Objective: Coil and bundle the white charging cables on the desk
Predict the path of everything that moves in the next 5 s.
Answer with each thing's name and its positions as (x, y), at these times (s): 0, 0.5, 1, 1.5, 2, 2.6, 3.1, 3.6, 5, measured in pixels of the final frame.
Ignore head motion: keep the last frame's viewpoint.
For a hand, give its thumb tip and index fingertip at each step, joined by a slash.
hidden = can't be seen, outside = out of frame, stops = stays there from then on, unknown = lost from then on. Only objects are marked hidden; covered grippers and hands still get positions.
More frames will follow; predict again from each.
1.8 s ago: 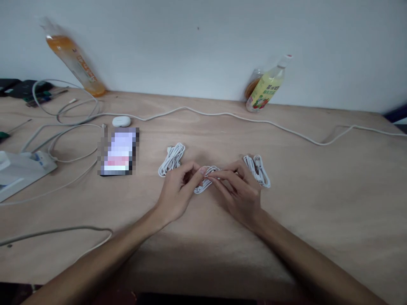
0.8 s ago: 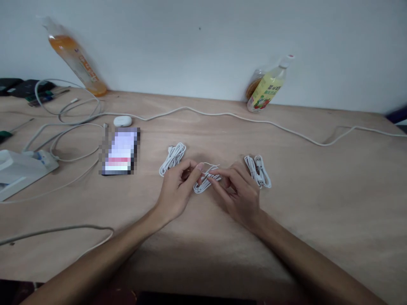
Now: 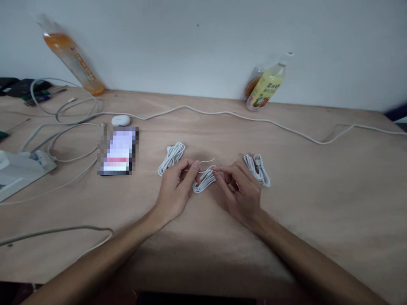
white USB charging cable: (205, 180) (209, 178) (210, 177) (211, 176) (212, 176) (210, 179) (208, 180) (209, 181) (209, 185)
white twist tie: (203, 164) (205, 161) (210, 163) (211, 164) (212, 166) (212, 166) (213, 165) (216, 168) (213, 170)
left hand: (202, 162)/(200, 177) (206, 164)/(206, 171) (212, 167)/(211, 176) (215, 172)/(216, 178) (217, 174)/(217, 182) (214, 171)/(213, 180) (211, 170)/(210, 183) (215, 172)/(210, 185) (217, 175)/(210, 183)
right hand: (216, 172)/(211, 172) (223, 165)/(216, 161) (219, 164)/(217, 167) (218, 163)/(216, 165) (218, 161)/(217, 164) (215, 165)/(216, 167) (211, 170)/(212, 171) (213, 168)/(213, 171) (217, 166)/(212, 169)

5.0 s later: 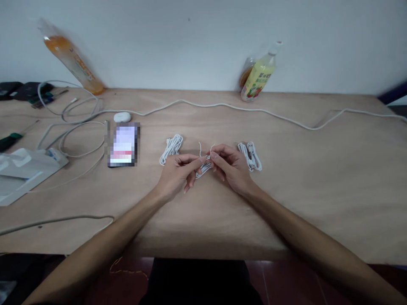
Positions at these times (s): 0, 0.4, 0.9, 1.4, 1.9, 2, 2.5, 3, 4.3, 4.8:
white USB charging cable: (203, 169) (204, 166) (203, 166) (204, 165) (203, 162) (202, 161) (205, 160) (210, 166) (211, 170) (213, 165)
white twist tie: (205, 154) (211, 151) (216, 155) (217, 154) (218, 149) stops
left hand: (211, 160)/(205, 168) (204, 155)/(204, 159) (207, 170)/(208, 159) (205, 168)/(210, 163) (203, 156)/(202, 157) (204, 155)/(198, 155) (209, 159)/(199, 154) (217, 169)/(211, 165) (210, 164)/(208, 166) (207, 158)/(203, 159)
right hand: (209, 151)/(207, 156) (213, 148)/(216, 153) (221, 151)/(221, 159) (225, 147)/(223, 154) (221, 154)/(214, 158) (222, 155)/(215, 159) (216, 158)/(213, 159) (208, 164)/(210, 162) (205, 170)/(215, 174) (211, 162)/(213, 161)

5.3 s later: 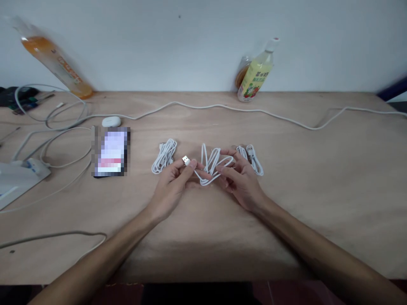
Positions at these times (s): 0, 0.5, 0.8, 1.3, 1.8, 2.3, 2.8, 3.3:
white USB charging cable: (211, 166) (209, 175) (208, 174) (207, 174) (209, 179) (210, 177) (210, 179) (207, 180)
left hand: (202, 159)/(206, 169) (209, 169)/(210, 188) (208, 167)/(211, 185) (205, 164)/(213, 176) (208, 166)/(216, 184) (205, 164)/(215, 174) (213, 170)/(211, 185) (214, 171)/(212, 185)
right hand: (212, 167)/(218, 155) (207, 174)/(223, 159) (208, 172)/(214, 169) (216, 164)/(210, 170) (209, 168)/(207, 174) (214, 164)/(205, 166) (212, 167)/(209, 175) (206, 171)/(206, 176)

